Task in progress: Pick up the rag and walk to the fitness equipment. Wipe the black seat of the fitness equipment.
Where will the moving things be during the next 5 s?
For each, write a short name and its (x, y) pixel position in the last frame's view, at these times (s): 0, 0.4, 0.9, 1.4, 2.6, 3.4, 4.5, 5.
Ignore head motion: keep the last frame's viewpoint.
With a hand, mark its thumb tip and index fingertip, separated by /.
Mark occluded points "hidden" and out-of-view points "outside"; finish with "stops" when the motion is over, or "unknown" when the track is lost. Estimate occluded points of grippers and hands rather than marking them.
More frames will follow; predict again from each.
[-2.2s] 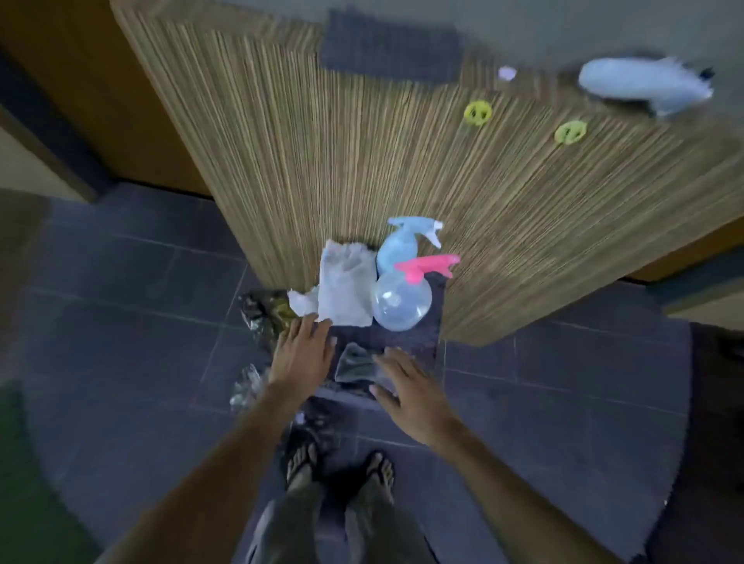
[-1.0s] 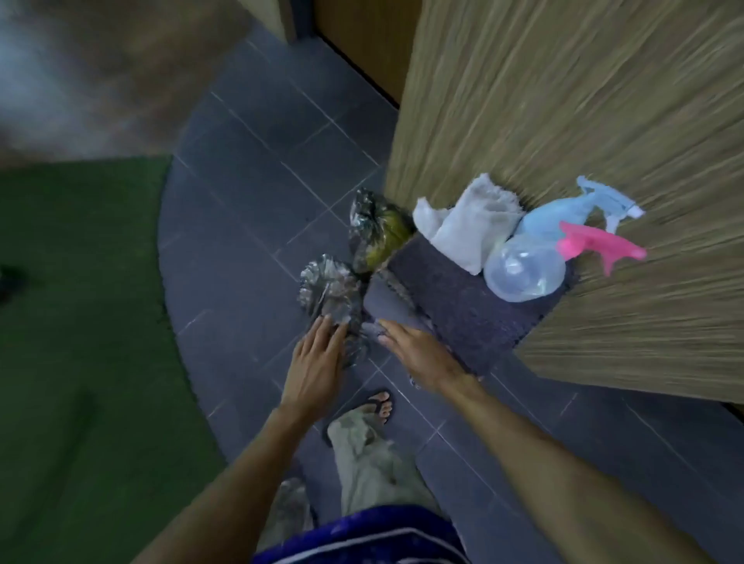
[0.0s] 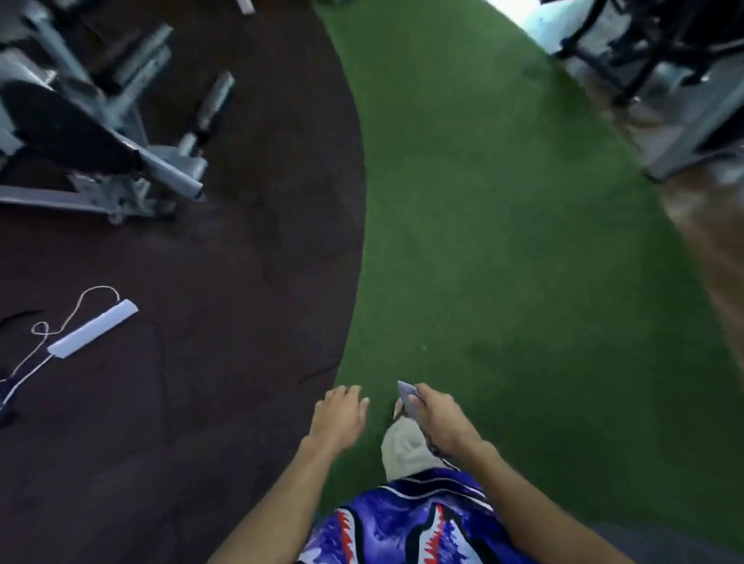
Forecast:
small gray rag: (410, 401) (396, 254) (351, 113) (313, 16) outside outside (70, 67) (58, 79)
left hand: (365, 397)/(357, 392) (361, 250)/(355, 258) (315, 112)/(316, 127) (290, 24)/(294, 36) outside outside (98, 47)/(101, 57) (97, 46)/(100, 56)
right hand: (412, 397)/(415, 402) (390, 243)/(397, 257) (349, 106)/(355, 115) (309, 11)/(313, 15) outside outside (70, 64)/(62, 74) (59, 76)/(50, 85)

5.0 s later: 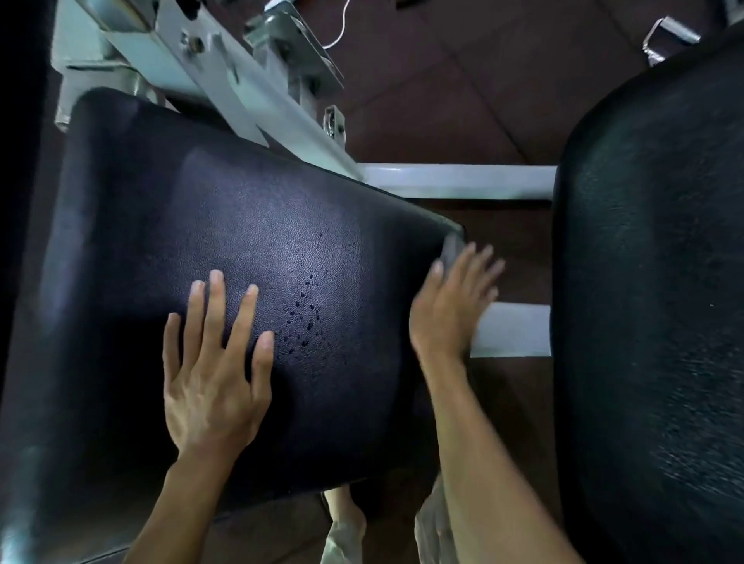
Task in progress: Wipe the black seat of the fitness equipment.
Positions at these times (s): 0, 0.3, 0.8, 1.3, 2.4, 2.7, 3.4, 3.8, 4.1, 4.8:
small gray rag: (451, 265) (363, 368) (343, 350) (317, 385) (304, 329) (309, 314) (252, 439) (267, 210) (304, 416) (324, 397)
left hand: (261, 334)/(241, 288) (259, 335)/(243, 289) (259, 330)/(244, 285) (258, 330)/(243, 285) (253, 332)/(244, 288) (357, 309)/(334, 264) (281, 437)/(272, 392) (300, 169)/(288, 135) (328, 427)/(323, 378) (352, 407)/(343, 358)
right hand: (442, 265)/(472, 249) (351, 393)/(371, 344) (335, 373)/(353, 324) (313, 414)/(320, 360) (309, 325)/(324, 276) (407, 329)/(427, 292) stops

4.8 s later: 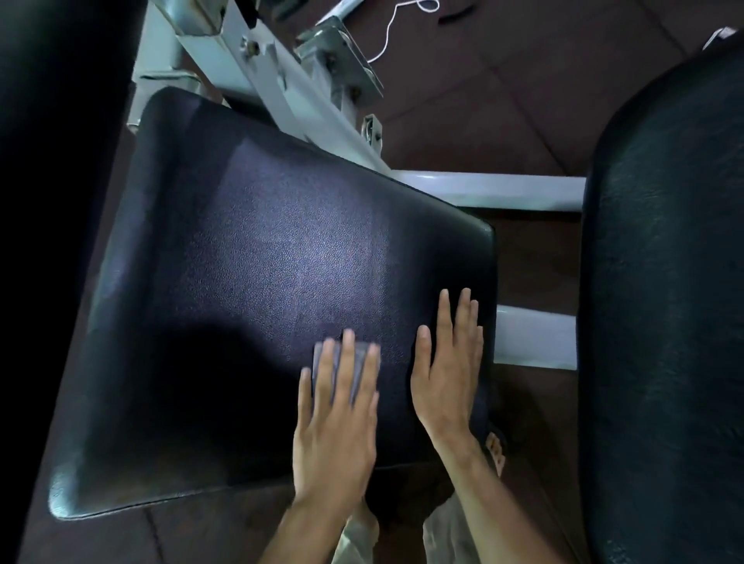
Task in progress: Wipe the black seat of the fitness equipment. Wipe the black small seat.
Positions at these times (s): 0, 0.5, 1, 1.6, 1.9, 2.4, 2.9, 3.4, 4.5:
small gray rag: (344, 381) (370, 277) (361, 346) (399, 256) (453, 325) (412, 403) outside hidden outside
left hand: (370, 395)/(364, 345) (393, 288)/(389, 242) (310, 278)/(296, 235) (316, 280)/(300, 236) (316, 278)/(301, 236) (350, 368)/(342, 324) outside unknown
right hand: (428, 329)/(449, 293) (433, 328)/(448, 293) (351, 335)/(374, 295) (376, 263)/(405, 230) (438, 317)/(474, 288) (408, 396)/(430, 354) outside unknown

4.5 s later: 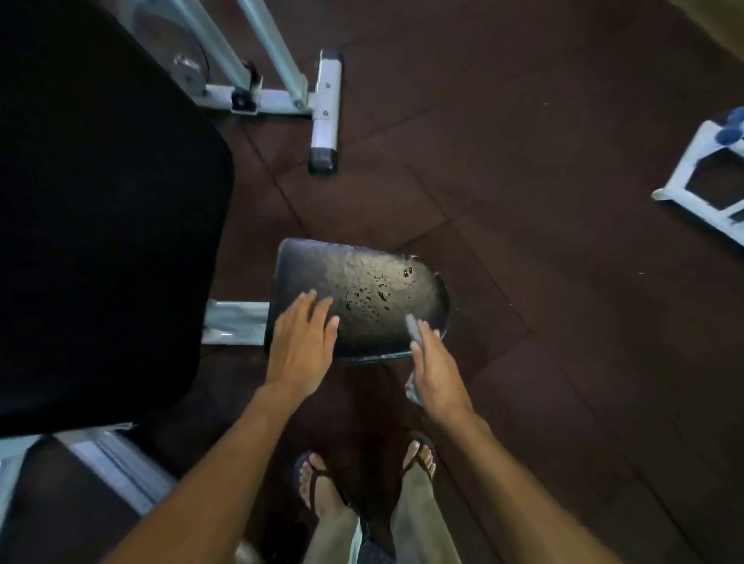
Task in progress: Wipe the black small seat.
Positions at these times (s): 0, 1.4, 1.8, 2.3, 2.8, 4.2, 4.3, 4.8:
small gray rag: (415, 349) (378, 326) (362, 298) (371, 303) (360, 313) (367, 315) (384, 300) (406, 312)
left hand: (332, 321)/(325, 301) (323, 294)/(316, 270) (321, 293)/(315, 270) (386, 291)/(380, 267) (375, 306)/(374, 279) (381, 308)/(369, 284) (396, 291)/(387, 266) (333, 295)/(324, 273)
right hand: (414, 341)/(416, 314) (370, 342)/(369, 313) (353, 302)/(358, 274) (405, 288)/(410, 264) (403, 288)/(410, 264) (409, 287)/(412, 264) (425, 285)/(431, 262) (393, 314)/(404, 285)

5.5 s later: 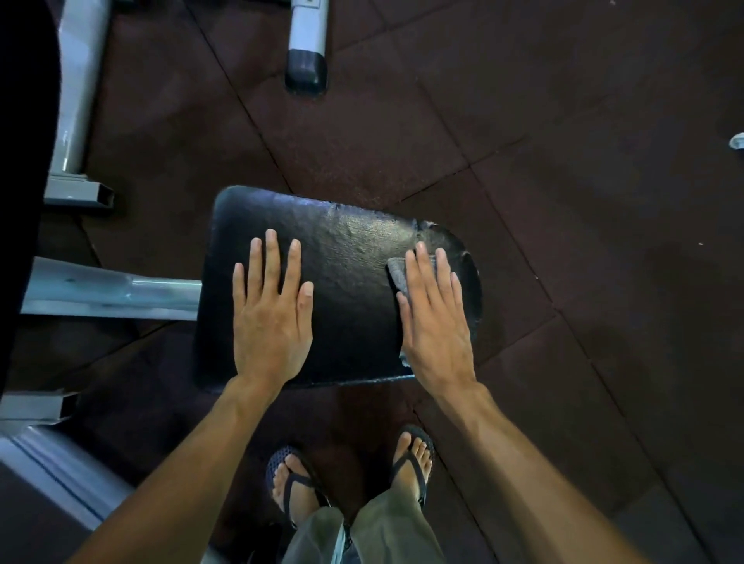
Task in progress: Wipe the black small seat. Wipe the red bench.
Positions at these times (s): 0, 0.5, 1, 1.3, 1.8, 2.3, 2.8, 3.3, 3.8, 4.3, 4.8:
small gray rag: (414, 300) (510, 539) outside outside outside outside outside outside outside outside outside
left hand: (302, 286)/(288, 247) (462, 559)/(410, 471) outside outside outside outside outside outside outside outside outside
right hand: (406, 297)/(414, 258) (524, 546)/(506, 491) outside outside outside outside outside outside outside outside outside

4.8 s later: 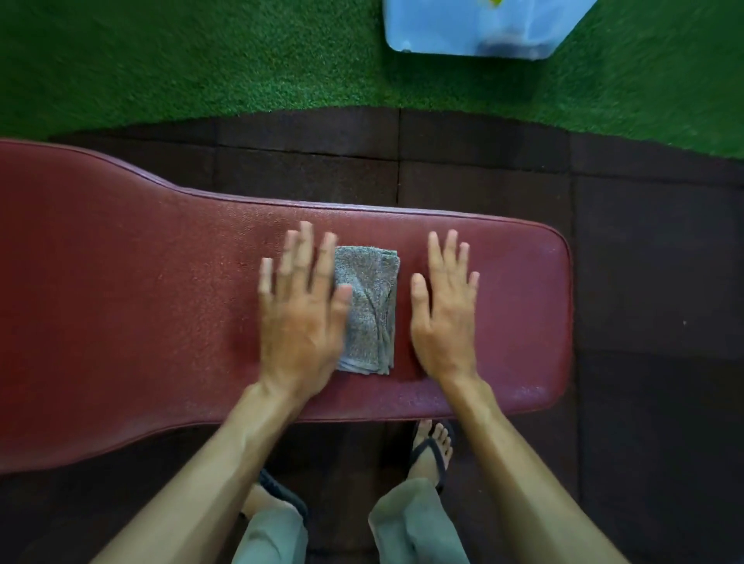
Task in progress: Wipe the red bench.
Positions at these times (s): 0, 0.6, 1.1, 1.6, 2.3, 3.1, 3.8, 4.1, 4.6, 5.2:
small gray rag: (365, 309) (334, 339) (281, 301) (183, 298) outside (1, 249) (128, 332) (215, 248) (360, 292) (506, 339)
left hand: (342, 283)/(327, 236) (364, 362)/(355, 311) (312, 324)/(311, 273) (218, 314)/(216, 260) outside (34, 273)/(32, 215) (179, 348)/(145, 299) (240, 269)/(223, 220) (395, 314)/(375, 263) (289, 303)/(274, 256)
right hand: (421, 275)/(436, 234) (416, 298)/(440, 256) (362, 299)/(389, 257) (265, 305)/(289, 258) (112, 276)/(149, 230) (162, 306)/(203, 263) (340, 337)/(370, 291) (390, 318)/(418, 275) (437, 326)/(462, 286) (490, 332)/(530, 306)

